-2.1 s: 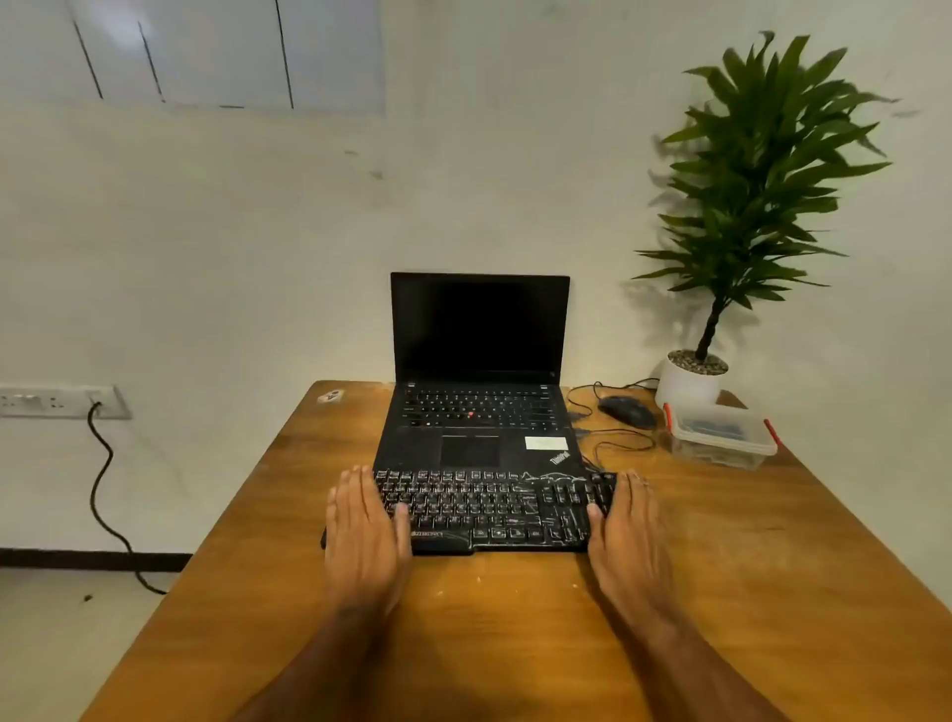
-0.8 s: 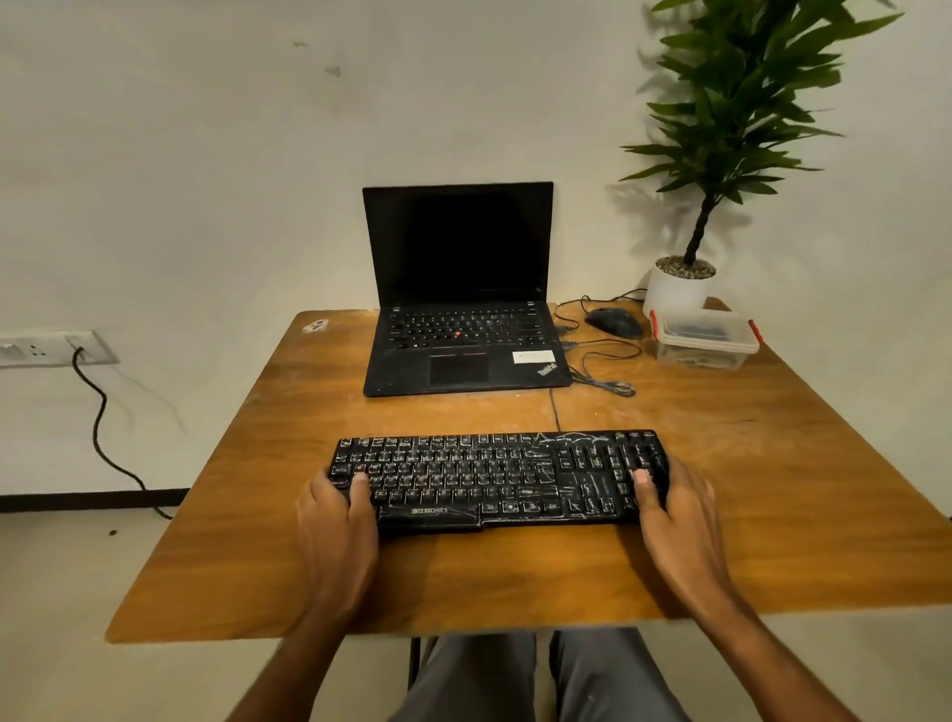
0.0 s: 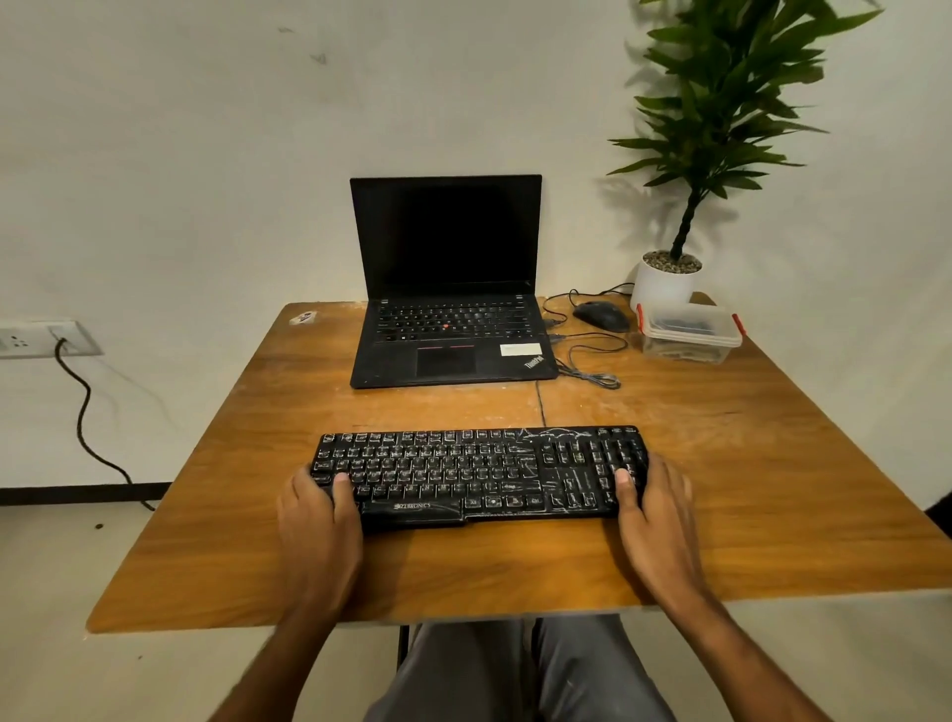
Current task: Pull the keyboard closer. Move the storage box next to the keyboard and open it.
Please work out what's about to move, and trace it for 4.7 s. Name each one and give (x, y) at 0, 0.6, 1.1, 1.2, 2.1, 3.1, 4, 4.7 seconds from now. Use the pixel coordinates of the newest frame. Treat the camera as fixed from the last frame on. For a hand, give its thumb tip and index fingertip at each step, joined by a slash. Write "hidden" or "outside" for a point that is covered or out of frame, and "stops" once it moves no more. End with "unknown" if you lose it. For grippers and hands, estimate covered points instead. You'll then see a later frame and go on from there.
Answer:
clear plastic storage box with red latches: (687, 338) (687, 338) (687, 332) (688, 329) (748, 415) (766, 473) stops
clear plastic box lid: (689, 323) (689, 323) (689, 315) (690, 312) (753, 392) (766, 454) (773, 434) (734, 357)
left hand: (338, 473)/(323, 468) (445, 388)/(417, 364) (634, 319)/(615, 307) (649, 317)/(633, 313) (689, 381)/(689, 381) (667, 442)/(686, 446) (697, 407)/(693, 404) (667, 333)/(672, 339)
right hand: (621, 473)/(648, 448) (662, 409)/(687, 391) (714, 334)/(733, 324) (719, 324)/(734, 315) (799, 416)/(820, 396) (856, 477)/(855, 469) (850, 454)/(853, 449) (814, 359)/(802, 364)

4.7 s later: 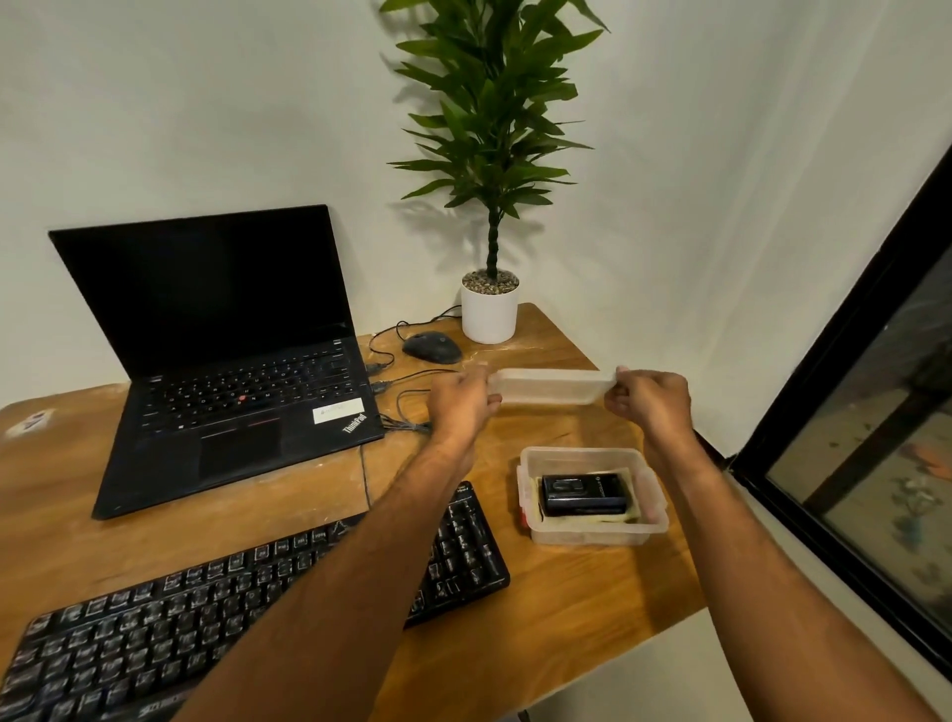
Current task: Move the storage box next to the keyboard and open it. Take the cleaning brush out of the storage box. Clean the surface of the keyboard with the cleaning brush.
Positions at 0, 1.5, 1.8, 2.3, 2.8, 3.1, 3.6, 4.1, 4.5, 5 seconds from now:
black computer keyboard: (260, 607) (260, 607) (260, 607) (260, 607) (260, 607) (260, 607) (260, 607) (296, 596) (309, 567) (312, 567)
clear plastic box lid: (550, 386) (552, 414) stops
black cleaning brush: (583, 493) (581, 492) (582, 475) (526, 477) (449, 482) (378, 480) (232, 534) (204, 543) (190, 543) (60, 564)
left hand: (483, 372)/(489, 377) (558, 504)/(561, 479) (561, 503)/(567, 452) (510, 505)/(515, 442) (444, 514)/(441, 446) (371, 512)/(363, 448) outside/(77, 560) outside/(43, 594) outside/(70, 562) outside/(42, 564)
right hand: (619, 375)/(612, 380) (590, 510)/(579, 471) (589, 503)/(581, 448) (529, 477)/(526, 456) (427, 493)/(449, 454) (383, 481)/(394, 463) (235, 527)/(246, 494) (210, 538)/(216, 505) (188, 533)/(190, 507) (45, 577)/(40, 552)

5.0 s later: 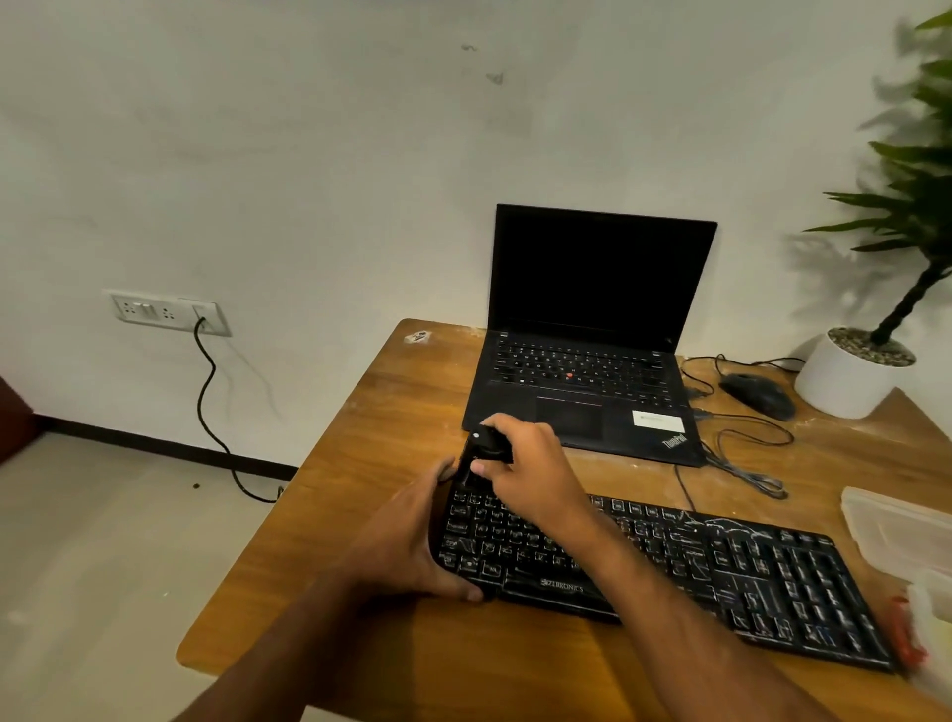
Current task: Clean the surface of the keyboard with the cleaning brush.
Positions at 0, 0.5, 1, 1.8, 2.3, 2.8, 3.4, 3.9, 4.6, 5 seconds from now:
black cleaning brush: (483, 459) (481, 438) (479, 440) (465, 459) (479, 453) (473, 462) (471, 461) (470, 460) (463, 470) (459, 483)
left hand: (480, 596)/(456, 450) (482, 595)/(462, 449) (478, 595)/(461, 454) (480, 595)/(465, 455) (481, 594)/(460, 451) (479, 591)/(464, 456) (485, 593)/(464, 451) (482, 593)/(472, 461) (480, 590)/(472, 470) (478, 587)/(472, 476)
right hand: (472, 463)/(476, 443) (473, 440)/(474, 420) (473, 446)/(474, 426) (456, 466)/(455, 446) (472, 452)/(473, 435) (463, 462)/(466, 448) (462, 459)/(469, 444) (461, 449)/(462, 431) (452, 465)/(453, 451) (448, 478)/(448, 462)

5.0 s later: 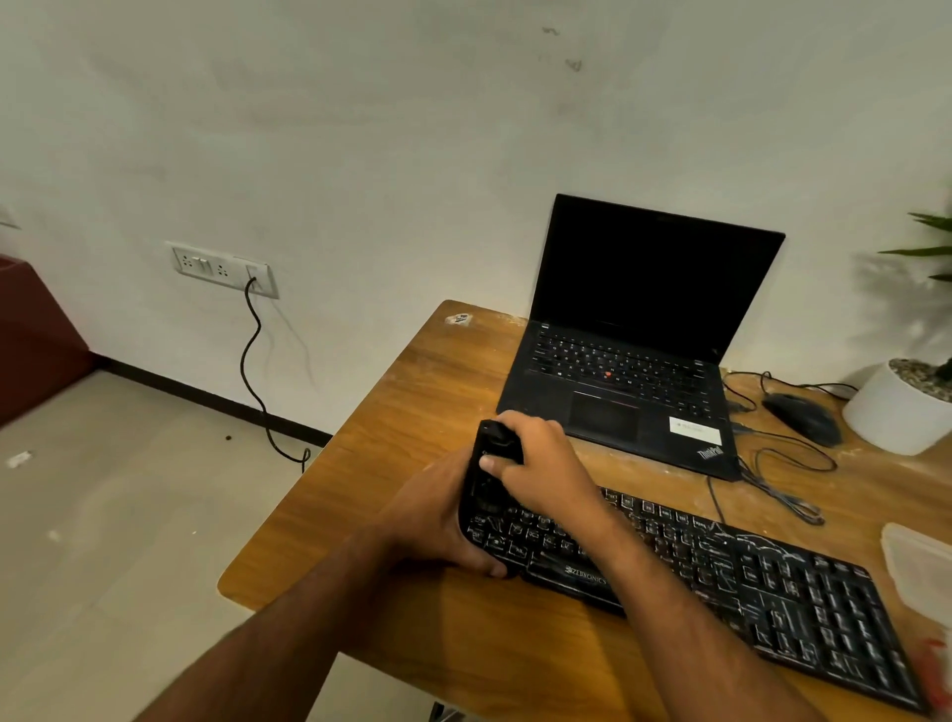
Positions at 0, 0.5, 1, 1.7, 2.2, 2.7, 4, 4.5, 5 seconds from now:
black cleaning brush: (494, 463) (513, 472) (493, 475) (501, 485) (510, 504) (511, 490) (556, 431) (551, 436) (582, 442)
left hand: (501, 565)/(505, 459) (505, 569)/(507, 451) (499, 565)/(507, 465) (497, 563)/(508, 465) (506, 565)/(512, 462) (504, 568)/(510, 459) (518, 572)/(514, 443) stops
right hand: (484, 457)/(486, 442) (503, 460)/(505, 449) (482, 469)/(487, 458) (485, 474)/(489, 464) (495, 489)/(493, 475) (498, 477)/(500, 466) (545, 430)/(549, 410) (542, 442)/(544, 425) (573, 442)/(576, 424)

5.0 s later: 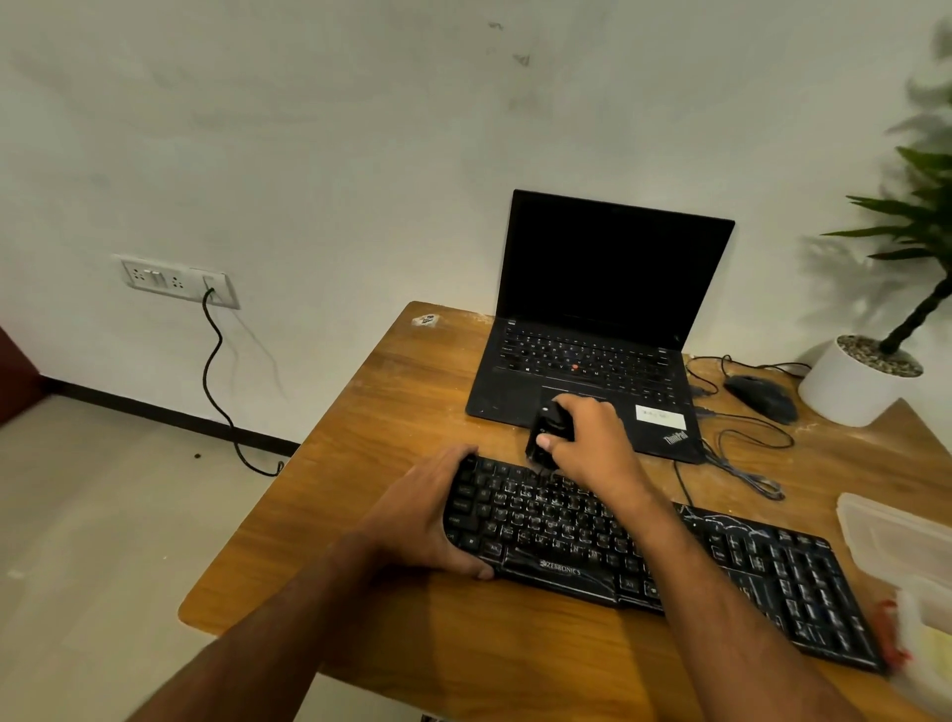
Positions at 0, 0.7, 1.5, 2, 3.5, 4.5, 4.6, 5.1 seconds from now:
black cleaning brush: (549, 436) (517, 451) (499, 453) (518, 432) (505, 465) (513, 491) (507, 474) (504, 505)
right hand: (540, 436)/(542, 418) (505, 455)/(508, 430) (490, 453)/(491, 429) (510, 426)/(512, 401) (492, 461)/(490, 438) (500, 480)/(496, 458) (492, 469)/(489, 448) (485, 501)/(479, 475)

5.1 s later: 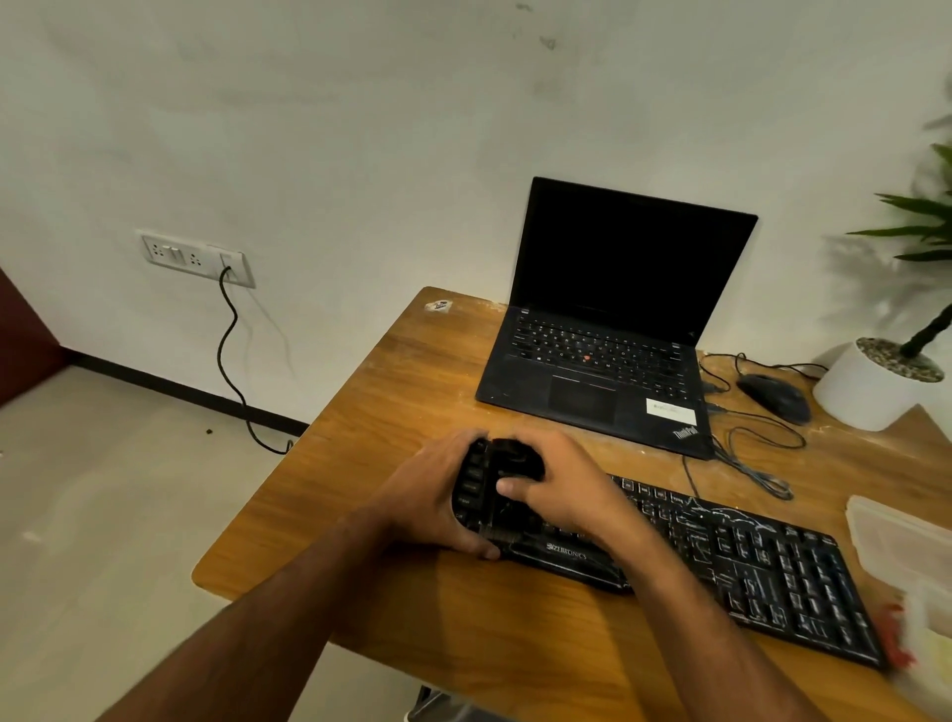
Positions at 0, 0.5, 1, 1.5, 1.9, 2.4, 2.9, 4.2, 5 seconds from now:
black cleaning brush: (512, 488) (526, 487) (546, 480) (609, 436) (569, 434) (567, 438) (579, 432) (591, 463) (582, 441)
left hand: (499, 553)/(498, 438) (498, 551)/(501, 435) (498, 549)/(499, 428) (525, 566)/(532, 440) stops
right hand: (493, 484)/(489, 458) (509, 479)/(500, 451) (529, 471)/(532, 445) (604, 419)/(610, 407) (556, 436)/(564, 415) (558, 444)/(558, 419) (566, 432)/(569, 406) (582, 461)/(579, 437) (570, 450)/(572, 427)

